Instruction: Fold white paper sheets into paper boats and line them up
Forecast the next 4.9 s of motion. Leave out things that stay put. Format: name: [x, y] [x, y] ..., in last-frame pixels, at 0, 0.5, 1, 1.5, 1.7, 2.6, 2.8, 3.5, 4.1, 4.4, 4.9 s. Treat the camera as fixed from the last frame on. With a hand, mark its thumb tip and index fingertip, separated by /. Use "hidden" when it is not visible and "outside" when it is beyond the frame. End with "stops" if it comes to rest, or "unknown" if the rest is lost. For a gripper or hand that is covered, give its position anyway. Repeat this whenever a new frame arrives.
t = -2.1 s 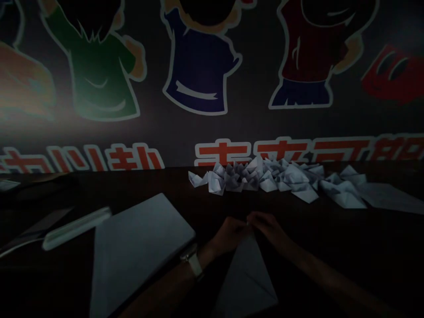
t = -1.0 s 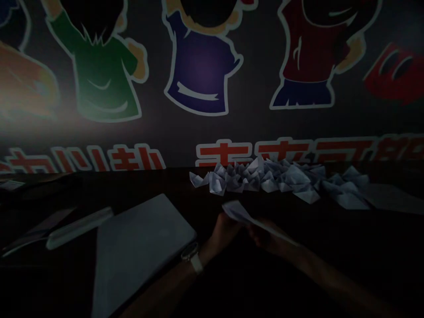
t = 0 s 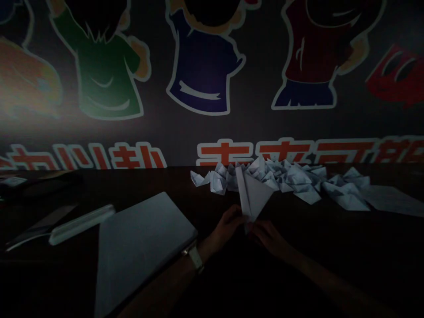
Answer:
white paper being folded into a boat: [252, 193] [237, 233] [247, 261] [242, 264] [242, 263] [242, 266] [243, 264] [241, 262] [243, 265] [251, 268] [237, 265]
left hand: [249, 216]/[248, 214] [227, 199]/[231, 208] [246, 219]/[251, 226] [244, 216]/[250, 213] [244, 215]/[249, 214] [245, 222]/[248, 221] [244, 217]/[249, 223] [244, 216]/[244, 227] [246, 218]/[248, 229] [248, 216]/[249, 218] [245, 212]/[242, 220]
right hand: [248, 227]/[247, 236] [250, 242]/[243, 250] [250, 217]/[245, 216] [250, 224]/[241, 214] [252, 229]/[241, 215] [250, 219]/[247, 222] [251, 217]/[249, 220] [251, 217]/[247, 216] [251, 219]/[250, 226] [251, 218]/[251, 226] [245, 224]/[243, 228]

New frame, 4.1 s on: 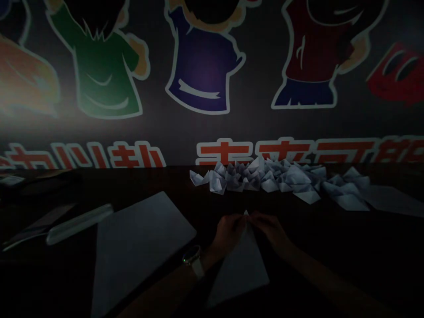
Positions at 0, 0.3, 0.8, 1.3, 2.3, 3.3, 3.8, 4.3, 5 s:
white paper being folded into a boat: [242, 266] [250, 268] [236, 266] [235, 277] [249, 233] [250, 218] [249, 215] [247, 211] [245, 226]
left hand: [245, 218]/[247, 230] [247, 216]/[248, 218] [244, 212]/[241, 220] [250, 219]/[242, 224] [262, 249]/[255, 208] [236, 214]/[239, 201] [231, 206]/[237, 200] [234, 207]/[236, 207] [239, 217]/[240, 206]
right hand: [250, 219]/[249, 226] [250, 219]/[250, 226] [244, 225]/[242, 229] [243, 228]/[247, 237] [260, 210]/[253, 197] [260, 210]/[254, 202] [266, 209]/[256, 204] [258, 207]/[256, 211] [254, 215]/[250, 220]

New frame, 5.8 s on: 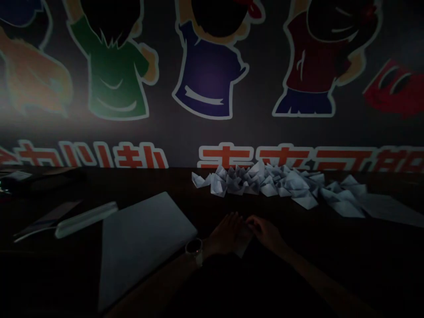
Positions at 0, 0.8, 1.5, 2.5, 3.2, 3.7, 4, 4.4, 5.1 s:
white paper being folded into a boat: [243, 238] [236, 239] [240, 226] [239, 227] [243, 225] [245, 229] stops
left hand: [243, 238]/[245, 221] [234, 231]/[239, 214] [231, 223]/[231, 227] [224, 219]/[224, 217] [236, 224]/[232, 213] [238, 216]/[236, 211] [234, 212]/[236, 212] [236, 213]/[235, 210] [238, 214]/[239, 216]
right hand: [249, 225]/[246, 224] [243, 246]/[239, 236] [252, 220]/[250, 225] [249, 215]/[249, 216] [242, 213]/[241, 212] [246, 209]/[244, 211] [246, 209]/[244, 212] [246, 210]/[243, 214] [246, 210]/[247, 216]

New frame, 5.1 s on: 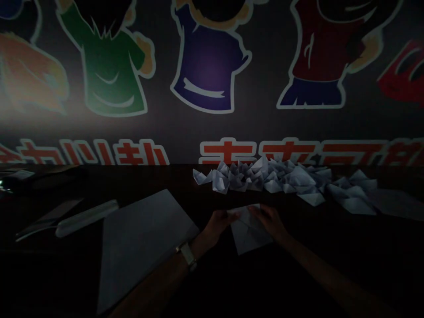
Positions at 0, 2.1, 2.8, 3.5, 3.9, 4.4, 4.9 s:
white paper being folded into a boat: [250, 229] [241, 207] [244, 212] [244, 215] [239, 213] [237, 209] [241, 218]
left hand: [240, 214]/[242, 215] [229, 210]/[232, 206] [229, 213]/[233, 214] [226, 209]/[229, 209] [234, 210]/[236, 213] [228, 203]/[230, 198] [233, 212]/[235, 221]
right hand: [250, 209]/[250, 215] [257, 203]/[250, 209] [254, 212]/[252, 217] [260, 212]/[256, 214] [256, 213]/[250, 215] [254, 213]/[247, 209] [252, 211]/[247, 213]

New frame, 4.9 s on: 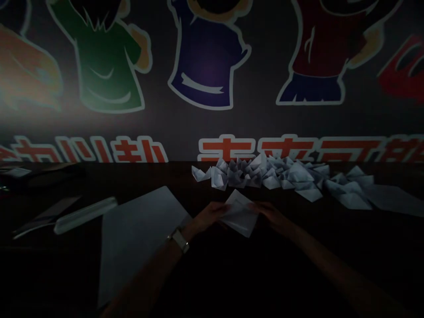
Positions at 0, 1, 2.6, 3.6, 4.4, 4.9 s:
white paper being folded into a boat: [240, 213] [243, 212] [249, 230] [241, 217] [233, 205] [249, 231]
left hand: [232, 207]/[233, 216] [226, 207]/[231, 203] [240, 218]/[245, 223] [233, 208]/[235, 217] [226, 199]/[227, 209] [242, 217]/[241, 227]
right hand: [251, 206]/[246, 209] [258, 206]/[254, 208] [246, 208]/[246, 216] [245, 214]/[244, 226] [242, 216]/[239, 225] [244, 216]/[245, 222]

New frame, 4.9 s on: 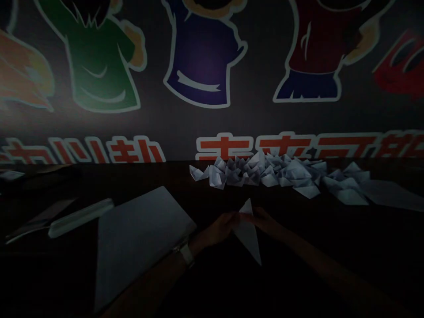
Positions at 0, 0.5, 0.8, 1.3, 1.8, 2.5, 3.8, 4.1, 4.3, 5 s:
white paper being folded into a boat: [248, 230] [251, 237] [244, 219] [242, 227] [242, 224] [240, 208] [241, 223] [238, 219] [238, 218] [236, 203]
left hand: [240, 216]/[239, 226] [245, 221]/[240, 234] [234, 209]/[239, 215] [243, 216]/[249, 212] [248, 232]/[248, 209] [233, 213]/[234, 195] [234, 226]/[247, 220] [234, 221]/[238, 225] [231, 219]/[235, 222] [231, 210]/[230, 206]
right hand: [242, 215]/[243, 220] [249, 202]/[252, 213] [247, 213]/[240, 218] [240, 221]/[245, 220] [242, 220]/[241, 213] [251, 203]/[245, 199] [249, 219]/[243, 219] [249, 217]/[244, 221] [248, 219]/[245, 222] [243, 207]/[243, 202]

